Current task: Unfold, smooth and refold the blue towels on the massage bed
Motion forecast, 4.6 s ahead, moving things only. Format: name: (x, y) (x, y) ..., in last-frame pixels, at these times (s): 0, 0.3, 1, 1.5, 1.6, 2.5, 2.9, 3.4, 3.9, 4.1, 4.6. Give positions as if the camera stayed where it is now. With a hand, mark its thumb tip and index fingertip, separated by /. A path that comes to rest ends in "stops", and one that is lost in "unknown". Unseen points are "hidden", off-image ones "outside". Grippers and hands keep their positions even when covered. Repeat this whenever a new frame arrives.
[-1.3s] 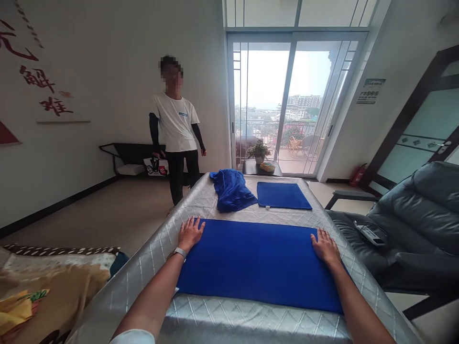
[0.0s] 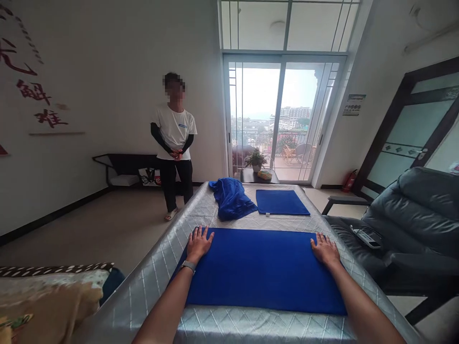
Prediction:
left hand: (212, 234)/(206, 227) (213, 234)/(207, 226) (212, 235)/(206, 227) (212, 234)/(206, 227) (213, 234)/(206, 226) (242, 232)/(237, 225) (245, 242)/(240, 232) (208, 237)/(203, 229) (207, 236)/(203, 229) (206, 236)/(203, 229) (220, 232)/(211, 227)
right hand: (313, 240)/(318, 234) (286, 237)/(287, 229) (298, 241)/(302, 233) (310, 240)/(316, 233) (311, 240)/(316, 233) (311, 240)/(315, 233) (311, 240)/(315, 232) (311, 238)/(314, 232) (255, 245)/(258, 234) (273, 245)/(276, 234) (309, 243)/(313, 235)

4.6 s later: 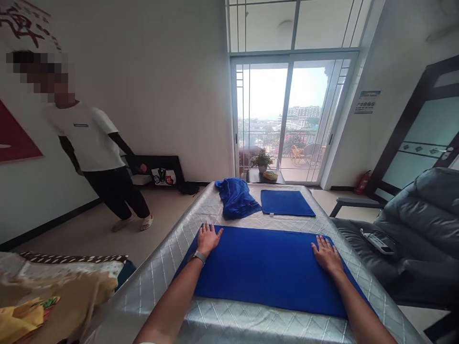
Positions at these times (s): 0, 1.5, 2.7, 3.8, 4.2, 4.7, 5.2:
left hand: (224, 230)/(215, 225) (203, 271)/(200, 255) (202, 282)/(194, 263) (202, 282)/(194, 263) (225, 260)/(221, 246) (232, 234)/(231, 227) (212, 231)/(208, 224)
right hand: (313, 245)/(318, 237) (298, 288)/(300, 270) (318, 292)/(315, 281) (308, 244)/(312, 235) (313, 244)/(317, 236) stops

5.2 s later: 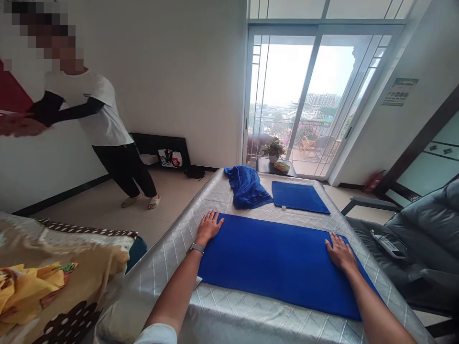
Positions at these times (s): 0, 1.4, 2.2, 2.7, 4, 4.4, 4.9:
right hand: (327, 241)/(331, 233) (276, 232)/(278, 224) (329, 241)/(335, 234) (330, 240)/(335, 234) (332, 242)/(337, 236) (333, 241)/(338, 235) (274, 236)/(276, 227)

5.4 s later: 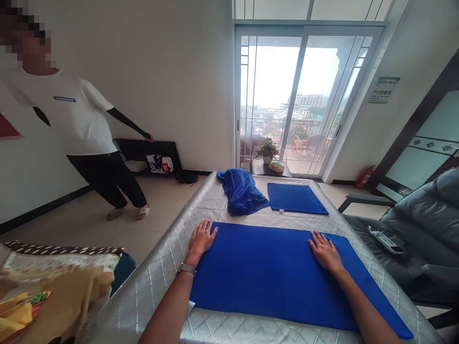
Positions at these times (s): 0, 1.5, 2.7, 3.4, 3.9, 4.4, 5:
left hand: (216, 229)/(212, 221) (216, 229)/(212, 220) (284, 239)/(278, 229) (218, 227)/(210, 219) (219, 226)/(211, 219) (218, 227)/(212, 219) (218, 226)/(215, 218)
right hand: (311, 243)/(313, 233) (288, 241)/(290, 230) (333, 241)/(339, 235) (333, 240)/(339, 235) (280, 239)/(281, 229) (300, 241)/(302, 231) (323, 242)/(327, 234)

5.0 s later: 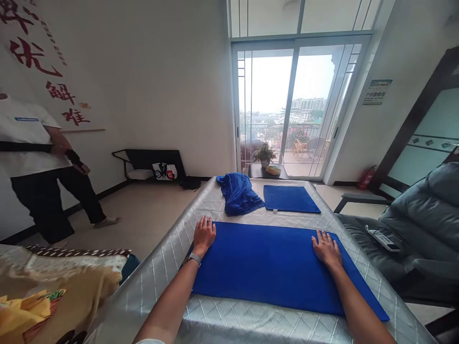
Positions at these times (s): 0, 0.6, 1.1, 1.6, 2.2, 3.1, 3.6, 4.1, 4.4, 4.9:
left hand: (214, 226)/(212, 218) (262, 240)/(273, 235) (243, 235)/(254, 229) (246, 239)/(257, 235) (250, 240)/(258, 235) (257, 242)/(255, 231) (276, 236)/(268, 226) (221, 227)/(214, 220) (218, 225)/(212, 220) (213, 225)/(209, 220)
right hand: (314, 239)/(319, 231) (313, 239)/(318, 231) (314, 239)/(319, 232) (315, 239)/(319, 232) (261, 238)/(263, 228) (305, 239)/(310, 230) (308, 238)/(313, 230) (309, 238)/(314, 230) (309, 239)/(314, 230) (268, 237)/(271, 228)

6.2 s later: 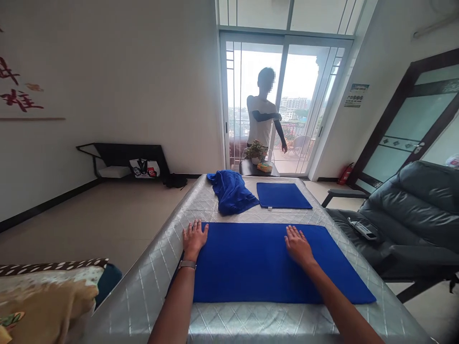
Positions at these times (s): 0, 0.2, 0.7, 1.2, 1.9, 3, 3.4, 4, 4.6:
left hand: (206, 226)/(201, 220) (206, 226)/(200, 220) (206, 226)/(200, 220) (206, 226)/(200, 220) (206, 226)/(200, 220) (206, 226)/(202, 220) (206, 226)/(201, 220) (239, 238)/(240, 230) (220, 264)/(213, 248)
right hand: (288, 237)/(288, 227) (256, 243)/(260, 231) (317, 246)/(321, 236) (320, 245)/(321, 235) (292, 235)/(294, 225) (261, 244)/(264, 232) (297, 247)/(301, 237) (319, 249)/(325, 239) (320, 250)/(325, 239)

